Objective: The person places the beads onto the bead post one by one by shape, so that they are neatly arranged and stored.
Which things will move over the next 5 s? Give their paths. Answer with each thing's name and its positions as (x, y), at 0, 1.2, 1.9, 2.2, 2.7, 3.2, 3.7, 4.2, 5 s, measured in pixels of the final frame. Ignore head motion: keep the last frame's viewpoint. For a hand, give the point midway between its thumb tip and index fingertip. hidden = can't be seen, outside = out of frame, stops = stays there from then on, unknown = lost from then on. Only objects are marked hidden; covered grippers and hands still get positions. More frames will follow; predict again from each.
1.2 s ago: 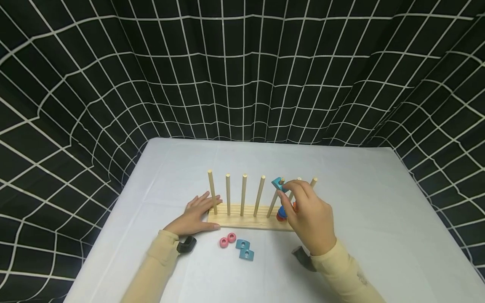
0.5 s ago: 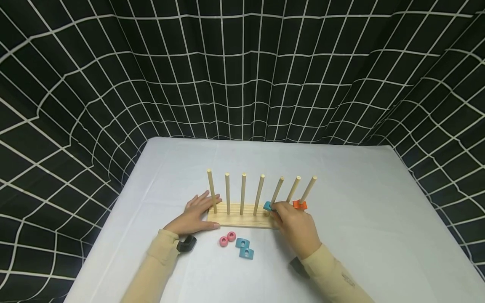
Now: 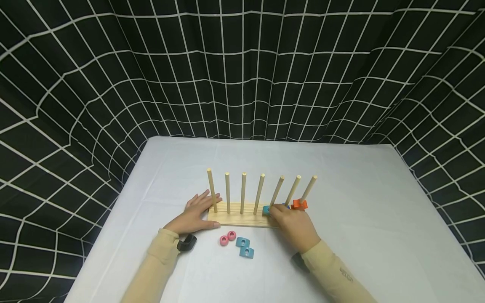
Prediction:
teal rectangular bead: (242, 242) (242, 242) (241, 242) (241, 243) (257, 208) (283, 179) (279, 183) (271, 199) (265, 210)
right hand: (276, 217) (260, 233) (244, 244) (246, 244) (264, 210) (290, 181) (285, 181) (278, 204) (274, 215)

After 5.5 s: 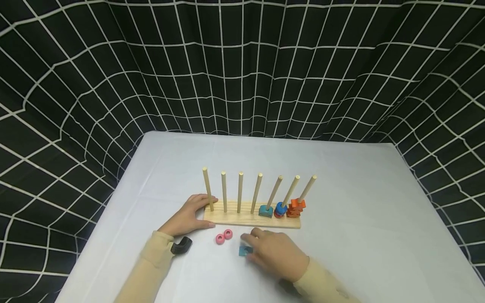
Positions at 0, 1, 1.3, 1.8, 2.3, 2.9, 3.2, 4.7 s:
teal rectangular bead: (245, 250) (244, 241) (259, 203) (278, 177) (274, 191) (264, 211) stops
right hand: (251, 247) (251, 242) (268, 207) (286, 182) (280, 198) (275, 212) (274, 212) (236, 237)

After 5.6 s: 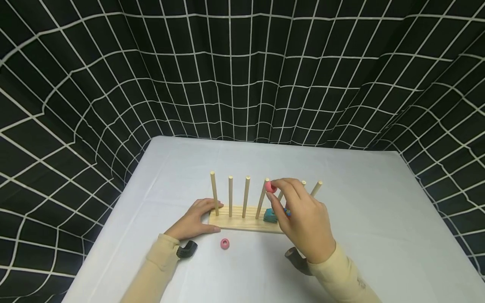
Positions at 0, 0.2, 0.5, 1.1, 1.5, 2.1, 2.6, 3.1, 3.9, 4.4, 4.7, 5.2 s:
pink round bead: (270, 187) (269, 182) (266, 181) hidden hidden hidden (256, 216) stops
pink round bead: (224, 243) (224, 243) (224, 243) (224, 243) (224, 243) (224, 243) (224, 243) (226, 243) (255, 209) (276, 183) (280, 181) hidden
right hand: (274, 191) (274, 186) (270, 183) (264, 206) (263, 218) (257, 222) (232, 246) (230, 251) (255, 210) (277, 183) (282, 180) (285, 183)

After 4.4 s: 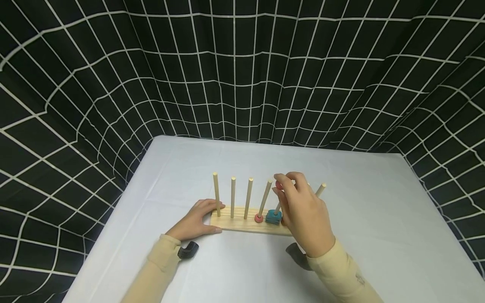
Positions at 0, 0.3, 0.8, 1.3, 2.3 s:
right hand: (281, 185) (285, 182) (289, 185) (284, 181) (271, 190)

